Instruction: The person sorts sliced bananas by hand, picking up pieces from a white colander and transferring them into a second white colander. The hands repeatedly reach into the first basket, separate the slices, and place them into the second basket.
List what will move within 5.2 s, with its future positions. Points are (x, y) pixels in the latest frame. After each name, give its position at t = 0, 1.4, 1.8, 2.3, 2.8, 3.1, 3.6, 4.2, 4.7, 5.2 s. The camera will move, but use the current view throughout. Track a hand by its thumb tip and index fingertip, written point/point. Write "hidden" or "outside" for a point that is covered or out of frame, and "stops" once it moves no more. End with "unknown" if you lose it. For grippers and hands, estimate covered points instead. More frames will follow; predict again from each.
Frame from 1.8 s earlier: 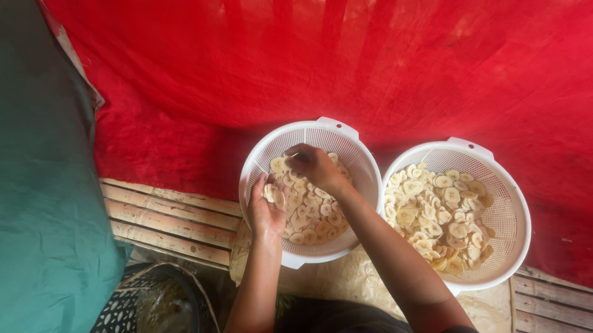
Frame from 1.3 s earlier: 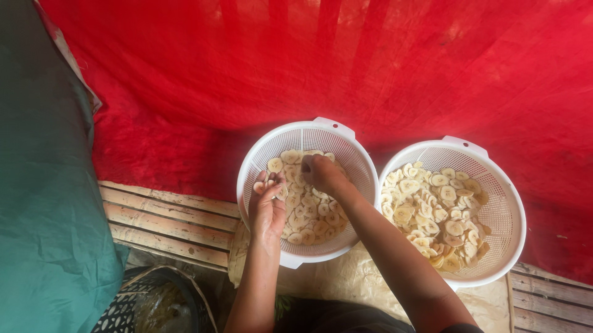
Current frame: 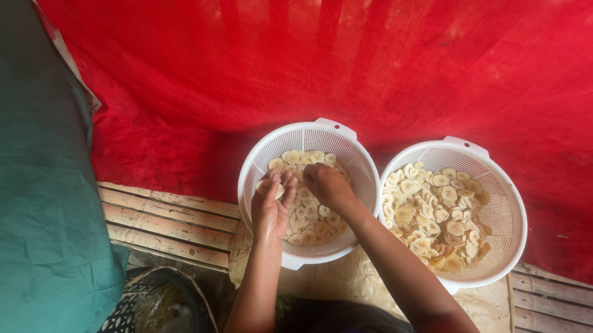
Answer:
handful of banana slices: (276, 191) (287, 183) (289, 184) (285, 189) (288, 189) (286, 183) (290, 185) (291, 191) (286, 189) (301, 190)
left hand: (276, 177)/(278, 171) (292, 182)/(293, 175) (295, 182)/(296, 178) (299, 188)/(299, 183) (299, 187)/(303, 181) (290, 183)/(291, 178) (295, 187)/(295, 179) (304, 190)/(305, 185) (284, 183)/(287, 168) (306, 189)/(304, 190)
right hand: (305, 177)/(307, 179) (330, 209)/(326, 208) (320, 200)/(323, 200) (312, 194)/(307, 186) (311, 194)/(312, 181) (326, 183)/(324, 180) (336, 189)/(336, 190) (318, 185)/(315, 184) (348, 183)/(346, 184) (312, 185)/(310, 180)

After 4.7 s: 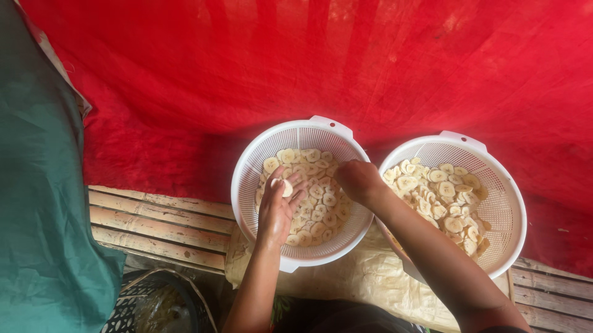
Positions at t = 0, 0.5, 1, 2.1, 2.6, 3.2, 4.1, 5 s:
handful of banana slices: (283, 188) (298, 188) (294, 189) (304, 187) (265, 188) (288, 182) (302, 185) (296, 187)
left hand: (280, 182)/(283, 167) (302, 187)/(301, 189) (296, 182)/(298, 183) (300, 186)/(301, 184) (268, 185)/(263, 168) (284, 179)/(288, 174) (302, 189)/(301, 175) (293, 185)/(299, 183)
right hand: (345, 181)/(343, 182) (309, 183)/(307, 178) (321, 179)/(318, 178) (337, 177)/(336, 177) (297, 205)/(300, 203) (303, 192)/(303, 195) (306, 178)/(308, 175) (326, 162)/(322, 159)

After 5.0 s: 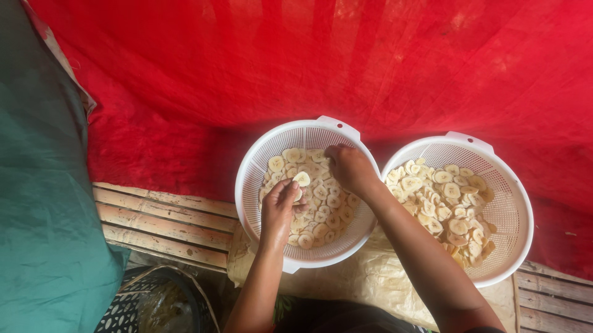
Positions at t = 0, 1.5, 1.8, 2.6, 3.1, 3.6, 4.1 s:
handful of banana slices: (299, 185) (279, 184) hidden hidden hidden hidden hidden
left hand: (296, 184)/(303, 181) (276, 189)/(268, 166) (281, 187)/(272, 166) (246, 192)/(236, 175) (256, 187)/(255, 171) (271, 179)/(273, 167) (275, 180)/(280, 171)
right hand: (330, 161)/(326, 158) (331, 169)/(324, 166) (295, 185)/(289, 177) (271, 177)/(268, 176) (279, 168)/(276, 166) (415, 166)/(415, 165) (400, 188)/(418, 171)

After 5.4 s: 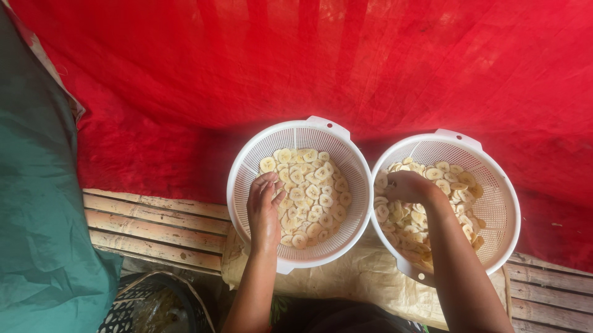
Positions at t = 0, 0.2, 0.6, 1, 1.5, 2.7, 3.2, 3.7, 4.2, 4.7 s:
handful of banana slices: (397, 188) (401, 188) (429, 175) (369, 166) (279, 189) (254, 185) (257, 187) (262, 190) (264, 184) (263, 179)
left hand: (270, 183)/(273, 175) (272, 183)/(274, 175) (287, 185)/(292, 179) (279, 180)/(287, 170) (265, 175)/(290, 171) (244, 180)/(245, 172) (249, 180)/(250, 171) (249, 177)/(259, 168) (261, 180)/(262, 168) (259, 181)/(255, 172)
right hand: (386, 196)/(383, 190) (397, 191)/(399, 190) (427, 170)/(428, 165) (369, 159)/(370, 150) (284, 204)/(281, 188) (289, 159)/(291, 151) (283, 157)/(280, 153) (267, 198)/(264, 180) (275, 186)/(274, 177) (277, 174)/(280, 169)

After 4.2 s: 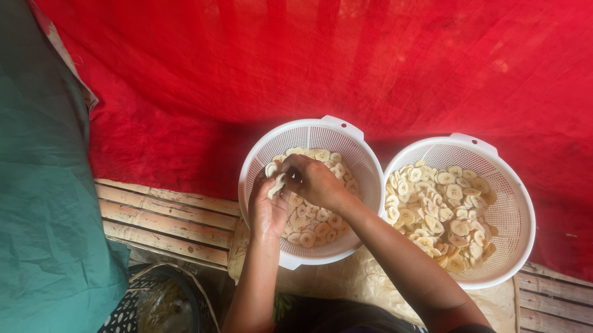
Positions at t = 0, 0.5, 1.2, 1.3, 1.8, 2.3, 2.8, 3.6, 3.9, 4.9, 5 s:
handful of banana slices: (275, 179) (274, 175) (267, 178) (267, 176) (267, 177) (268, 177) (263, 179) (271, 183) (277, 183) (261, 177) (267, 175)
left hand: (272, 176)/(273, 164) (271, 177)/(267, 168) (266, 179)/(254, 164) (267, 178)/(253, 163) (266, 179)/(250, 165) (272, 178)/(262, 168) (254, 177)/(253, 163) (262, 176)/(264, 165) (269, 178)/(271, 170) (257, 179)/(256, 169) (263, 178)/(263, 171)
right hand: (286, 182)/(285, 174) (289, 170)/(292, 165) (286, 159)/(288, 155) (280, 174)/(281, 164) (286, 165)/(293, 165) (303, 153)/(300, 145) (286, 160)/(285, 157) (271, 181)/(268, 165) (276, 176)/(275, 162) (277, 156)/(274, 153) (272, 161)/(271, 155)

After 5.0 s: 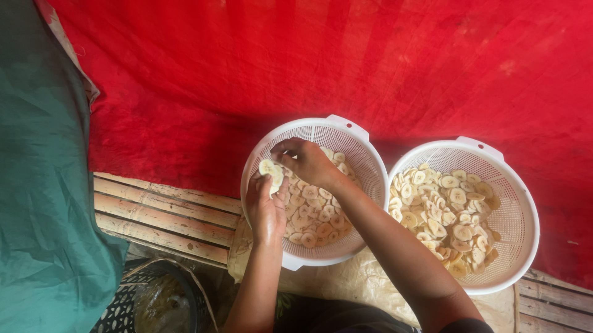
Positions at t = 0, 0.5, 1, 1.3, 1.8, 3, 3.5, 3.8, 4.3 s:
handful of banana slices: (271, 174) (264, 179) (263, 178) (272, 175) (271, 174) (279, 180) (256, 176) (258, 177) (281, 187)
left hand: (267, 176)/(267, 169) (260, 175)/(254, 170) (261, 179)/(252, 171) (271, 177)/(261, 166) (271, 176)/(262, 169) (273, 174)/(274, 177) (250, 172)/(250, 172) (253, 172)/(253, 173) (275, 173)/(275, 172)
right hand: (276, 160)/(275, 153) (283, 159)/(287, 155) (290, 155)/(286, 148) (280, 159)/(279, 156) (299, 151)/(298, 150) (278, 163)/(275, 157) (278, 194)/(278, 192) (280, 201)/(282, 199) (284, 165)/(279, 160)

